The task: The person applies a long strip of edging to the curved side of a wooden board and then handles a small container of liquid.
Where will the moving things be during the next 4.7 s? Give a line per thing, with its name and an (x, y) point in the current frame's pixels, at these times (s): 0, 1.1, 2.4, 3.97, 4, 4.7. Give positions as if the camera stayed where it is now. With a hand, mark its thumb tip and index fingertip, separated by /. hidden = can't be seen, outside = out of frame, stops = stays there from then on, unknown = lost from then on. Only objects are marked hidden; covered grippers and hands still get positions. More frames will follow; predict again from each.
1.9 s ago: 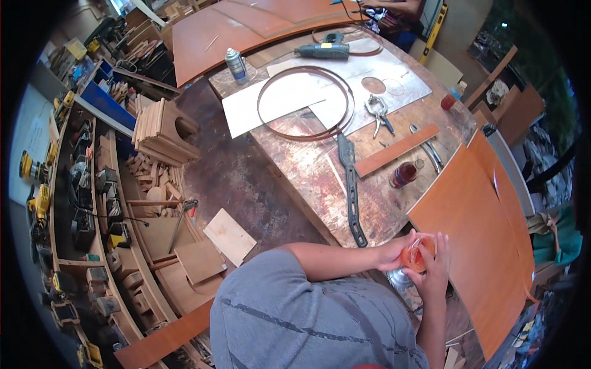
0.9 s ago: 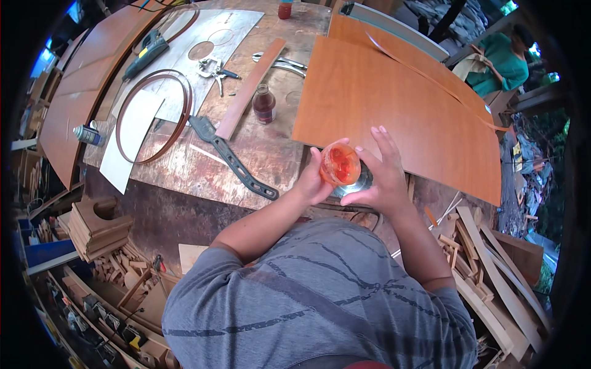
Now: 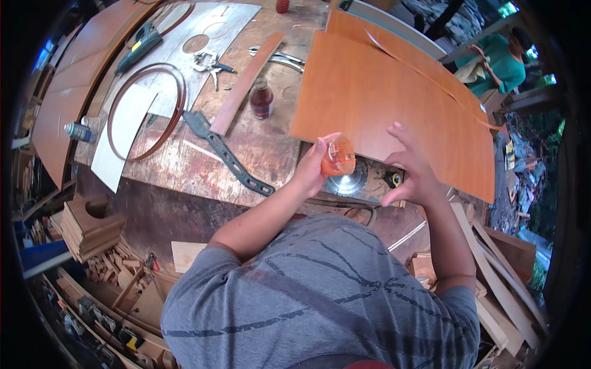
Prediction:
small clear plastic cup of orange liquid: (337, 155) (421, 103) stops
left hand: (320, 135)/(342, 135) (425, 88)/(429, 102) (421, 85)/(426, 98) (424, 87)/(427, 98) stops
right hand: (386, 206)/(390, 156) (483, 203)/(484, 207) (484, 195)/(484, 200) (486, 208)/(486, 202) stops

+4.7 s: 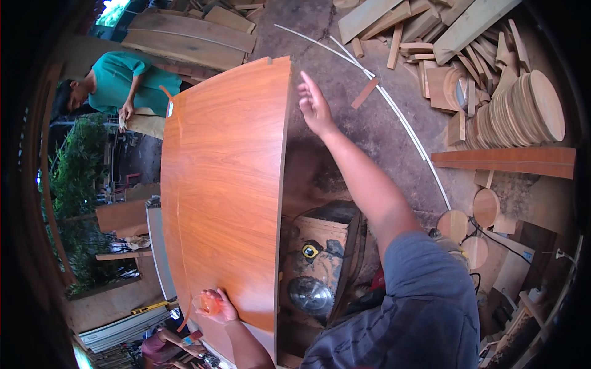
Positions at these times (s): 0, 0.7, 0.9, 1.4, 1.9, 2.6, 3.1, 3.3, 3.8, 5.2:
right hand: (301, 100)/(303, 74) (307, 94)/(294, 73) (305, 81)/(293, 64) (302, 84)/(293, 66) (306, 83)/(293, 68) (284, 149)/(291, 111) (298, 96)/(297, 59) (297, 90)/(292, 57) (298, 123)/(288, 83) (287, 150)/(291, 114)

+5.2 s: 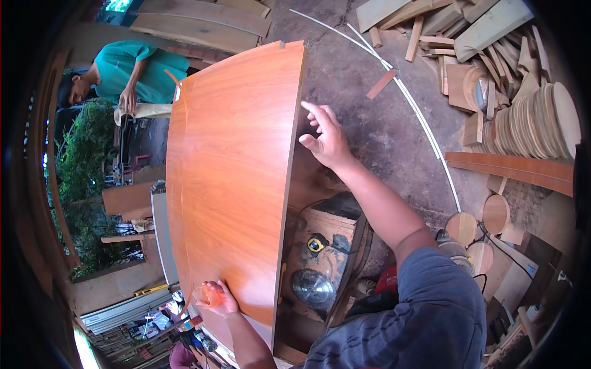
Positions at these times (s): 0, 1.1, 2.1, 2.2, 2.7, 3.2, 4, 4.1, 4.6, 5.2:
small clear plastic cup of orange liquid: hidden (219, 294) (215, 282) (215, 282) (217, 283) (217, 281) (272, 360) (277, 362) outside outside
right hand: (299, 141)/(306, 102) (301, 76)/(301, 55) (318, 71)/(311, 67) (314, 74)/(307, 70) (307, 82)/(302, 73) (314, 104)/(310, 93) (283, 354)/(255, 352) (284, 368)/(257, 368) outside outside

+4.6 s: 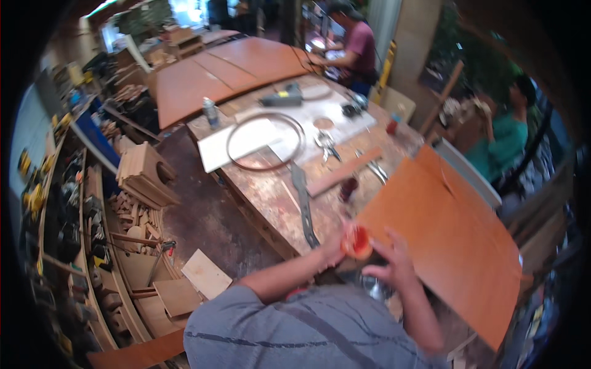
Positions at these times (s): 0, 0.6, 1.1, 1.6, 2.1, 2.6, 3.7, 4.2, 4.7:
small clear plastic cup of orange liquid: (356, 242) (371, 223) (360, 214) (360, 215) (391, 224) (451, 258) (467, 263) stops
left hand: (340, 216)/(366, 223) (349, 197)/(379, 203) (336, 191)/(367, 194) (339, 192)/(369, 197) (373, 199)/(400, 208) (446, 234)/(457, 244) (481, 249)/(472, 257) stops
right hand: (365, 272)/(374, 240) (361, 252)/(374, 216) (351, 244)/(359, 210) (352, 245)/(361, 211) (395, 259)/(411, 217) (478, 292)/(481, 258) (483, 343)/(484, 341) (482, 342)/(483, 342) (487, 341)/(486, 343)

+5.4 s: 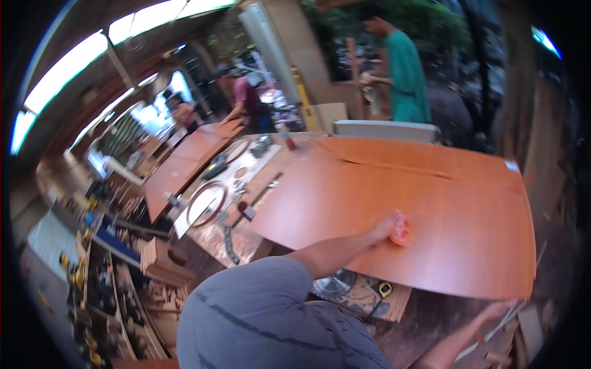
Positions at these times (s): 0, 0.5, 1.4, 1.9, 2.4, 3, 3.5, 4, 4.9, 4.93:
small clear plastic cup of orange liquid: (400, 231) (399, 227) (385, 220) (384, 218) (382, 219) (394, 232) (287, 258) (241, 252) (211, 230) (211, 227)
left hand: (395, 208)/(405, 218) (395, 206)/(405, 217) (379, 196)/(393, 206) (378, 195)/(393, 208) (378, 197)/(391, 207) (386, 210)/(398, 219) (279, 236)/(296, 248) (227, 242)/(244, 240) (196, 226)/(216, 218) (195, 224)/(215, 216)
right hand: (512, 296)/(515, 292) (504, 290)/(508, 284) (518, 290)/(522, 287) (528, 298)/(531, 294) (528, 286)/(531, 285) (495, 295)/(505, 290) (390, 283)/(401, 273) (283, 258)/(289, 242) (212, 239)/(203, 224) (211, 238)/(202, 222)

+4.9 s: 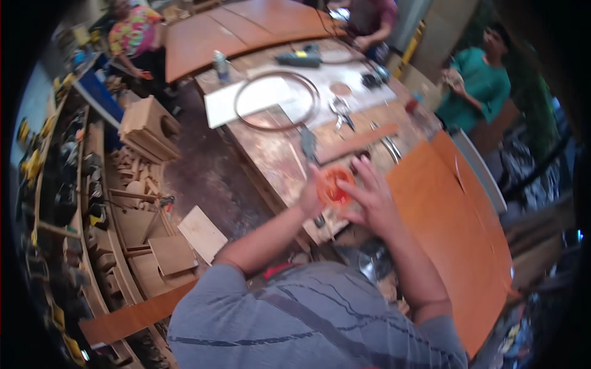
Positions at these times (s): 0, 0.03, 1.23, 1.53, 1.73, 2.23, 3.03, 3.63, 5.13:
small clear plastic cup of orange liquid: (335, 185) (338, 183) (350, 176) (379, 192) (419, 216) (462, 269) (451, 261) (440, 245) (440, 248)
left hand: (310, 164)/(349, 170) (310, 160)/(349, 166) (320, 152)/(361, 156) (357, 165)/(388, 175) (406, 188)/(428, 202) (465, 247)/(471, 253) (460, 244)/(459, 255) (452, 229)/(449, 238) (453, 233)/(448, 236)
right hand: (344, 212)/(344, 181) (345, 210)/(346, 178) (352, 200)/(358, 171) (386, 223)/(410, 183) (414, 252)/(438, 218) (451, 293)/(475, 272) (456, 337)/(467, 337) (455, 355)/(456, 350) (457, 345)/(457, 345)

